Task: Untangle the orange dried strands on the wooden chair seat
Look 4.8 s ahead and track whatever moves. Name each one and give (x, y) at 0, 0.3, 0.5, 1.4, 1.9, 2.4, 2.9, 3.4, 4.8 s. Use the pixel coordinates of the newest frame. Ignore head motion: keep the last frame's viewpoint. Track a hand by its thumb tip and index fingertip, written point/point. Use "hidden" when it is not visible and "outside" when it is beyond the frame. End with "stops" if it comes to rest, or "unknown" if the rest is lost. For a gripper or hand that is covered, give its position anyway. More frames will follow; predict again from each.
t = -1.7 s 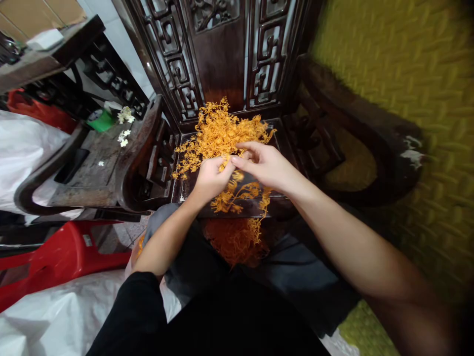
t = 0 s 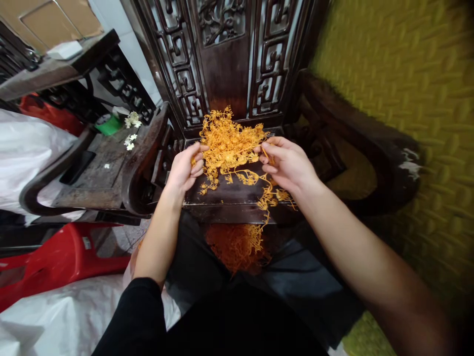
orange branched strand: (263, 183) (252, 183) (244, 174) (236, 180) (252, 188) (235, 171) (234, 184) (242, 179) (259, 147)
handful of small orange sprigs: (196, 158) (208, 160) (202, 158) (210, 162) (227, 179) (215, 162) (224, 156) hidden (221, 157)
left hand: (202, 143)/(206, 149) (223, 158)/(223, 157) (215, 157)/(216, 158) (224, 157)/(221, 161) (241, 177)/(235, 184) (226, 148)/(228, 149) (237, 149)/(229, 143) (243, 149)/(243, 161) (227, 141)/(231, 137)
right hand: (260, 146)/(269, 144) (250, 156)/(254, 149) (261, 151)/(259, 143) (233, 162)/(237, 167) (254, 151)/(258, 149) (237, 154)/(241, 159) (228, 161)/(236, 171) (244, 146)/(246, 157) (261, 137)/(265, 153)

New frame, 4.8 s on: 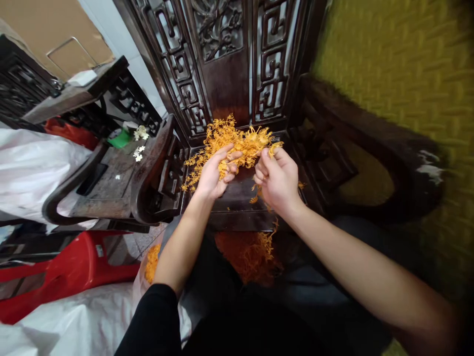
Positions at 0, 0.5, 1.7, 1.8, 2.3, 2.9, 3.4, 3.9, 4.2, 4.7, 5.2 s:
orange branched strand: (261, 156) (251, 168) (255, 202) (255, 202) (244, 178) (259, 192) (264, 191) (274, 187) (271, 188) (259, 195) (261, 200)
handful of small orange sprigs: (224, 166) (219, 167) (204, 161) (204, 157) (231, 174) (201, 162) (206, 173) (205, 176) (198, 176) (203, 175) hidden
left hand: (229, 151)/(233, 146) (216, 144)/(229, 152) (201, 139)/(204, 148) (208, 142)/(210, 147) (246, 173)/(241, 172) (207, 137)/(210, 147) (213, 164)/(213, 161) (208, 148)/(210, 164) (189, 147)/(199, 171) (211, 156)/(215, 162) (230, 163)/(229, 174)
right hand: (262, 147)/(267, 161) (233, 174)/(240, 165) (239, 175)/(254, 187) (239, 175)/(255, 186) (246, 175)/(254, 186) (267, 141)/(255, 159) (265, 162)/(269, 161) (272, 163)/(268, 161) (258, 175)/(261, 170) (246, 173)/(243, 175) (236, 173)/(237, 179)

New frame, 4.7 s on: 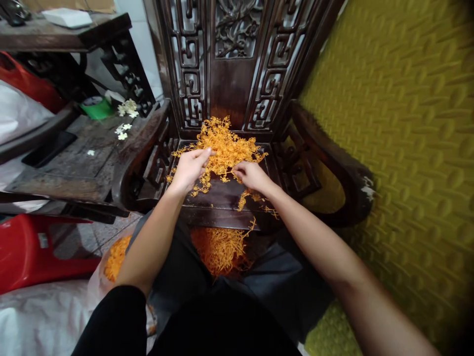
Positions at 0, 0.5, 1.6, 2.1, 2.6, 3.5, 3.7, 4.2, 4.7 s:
orange branched strand: (244, 195) (253, 197) hidden (253, 198) (244, 180) (246, 199) (255, 202) (264, 181) (241, 187)
handful of small orange sprigs: (201, 166) hidden (217, 170) (223, 168) (228, 166) (233, 173) (236, 171) (226, 165) (233, 171)
left hand: (214, 149)/(215, 156) (231, 159)/(226, 170) (235, 155)/(227, 166) (218, 138)/(212, 149) (245, 164)/(238, 166) (250, 174)/(243, 177) (253, 172)/(243, 179) (244, 170)/(239, 172) (248, 171)/(243, 173)

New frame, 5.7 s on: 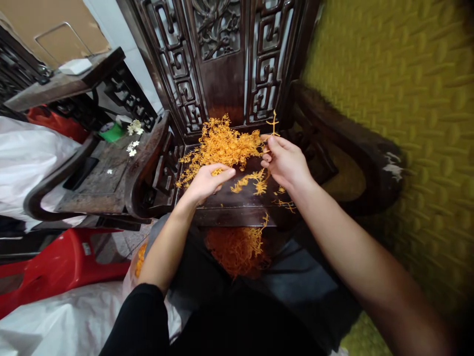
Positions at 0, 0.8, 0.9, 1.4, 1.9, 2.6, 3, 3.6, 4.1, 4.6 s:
orange branched strand: (263, 173) (248, 173) (249, 161) (275, 156) (272, 158) (264, 161) (266, 156) (271, 158) (269, 159) (260, 163)
handful of small orange sprigs: (218, 172) (214, 168) (214, 167) (212, 165) (209, 165) (228, 177) (221, 173) (211, 169) (219, 174) (219, 171)
left hand: (237, 170)/(233, 175) (236, 176)/(232, 176) (230, 173)/(229, 172) (219, 165)/(217, 153) (223, 159)/(226, 159) (238, 173)/(230, 180) (244, 169)/(236, 181) (213, 146)/(219, 142) (213, 150)/(233, 166) (239, 167)/(232, 172)
right hand: (265, 134)/(262, 139) (237, 172)/(242, 174) (235, 173)/(244, 178) (247, 156)/(245, 163) (243, 155)/(241, 166) (233, 163)/(241, 172) (238, 155)/(245, 165) (244, 169)/(251, 173) (240, 170)/(249, 169) (237, 167)/(241, 175)

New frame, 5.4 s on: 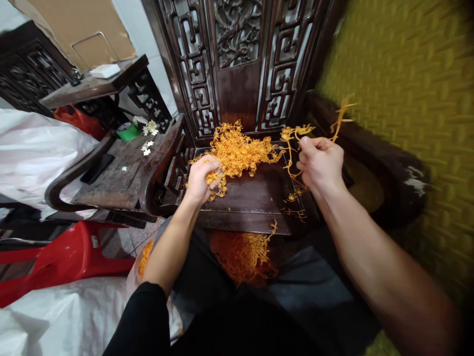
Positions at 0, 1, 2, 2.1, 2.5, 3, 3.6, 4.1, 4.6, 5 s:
orange branched strand: (307, 143) (297, 163) (288, 169) (277, 177) (272, 173) (278, 163) (273, 165) (269, 170) (252, 202) (238, 228)
handful of small orange sprigs: (212, 178) (234, 183) (201, 176) (205, 178) (230, 179) (194, 159) (230, 174) (231, 178) (142, 222) (164, 262)
left hand: (222, 163)/(217, 169) (250, 183)/(244, 191) (204, 166)/(212, 156) (212, 167)/(218, 163) (250, 189)/(242, 164) (196, 143)/(201, 151) (249, 178)/(247, 170) (234, 177)/(231, 179) (153, 216)/(149, 219) (177, 258)/(179, 255)
right hand: (294, 137)/(301, 150) (277, 147)/(291, 161) (268, 192)/(264, 183) (266, 189)/(257, 186) (253, 178)/(255, 186) (264, 170)/(272, 180) (260, 168)/(261, 177) (254, 174)/(259, 183) unknown

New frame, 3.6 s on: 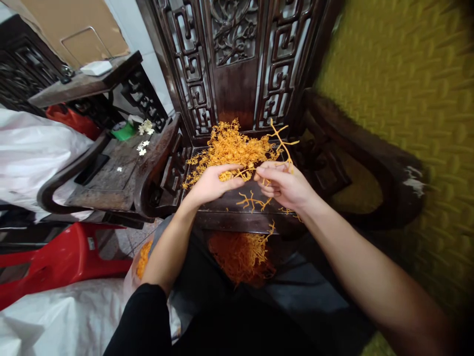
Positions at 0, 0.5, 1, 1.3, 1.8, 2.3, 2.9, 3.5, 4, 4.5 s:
orange branched strand: (270, 166) (266, 171) (249, 204) (234, 232) (222, 249) (244, 235) (271, 272) stops
handful of small orange sprigs: (227, 175) (228, 179) (137, 225) (159, 267) (153, 256) (147, 247) (150, 265) hidden hidden hidden
orange strand with sprigs: hidden hidden hidden hidden hidden hidden hidden hidden (238, 115) (253, 185)
left hand: (246, 179)/(244, 171) (231, 178)/(228, 180) (148, 219)/(145, 223) (172, 263)/(174, 260) (176, 216)/(178, 219) (153, 241)/(153, 239) (157, 255)/(154, 248) (141, 243)/(147, 238) (231, 195)/(211, 168) (236, 140)/(243, 144)

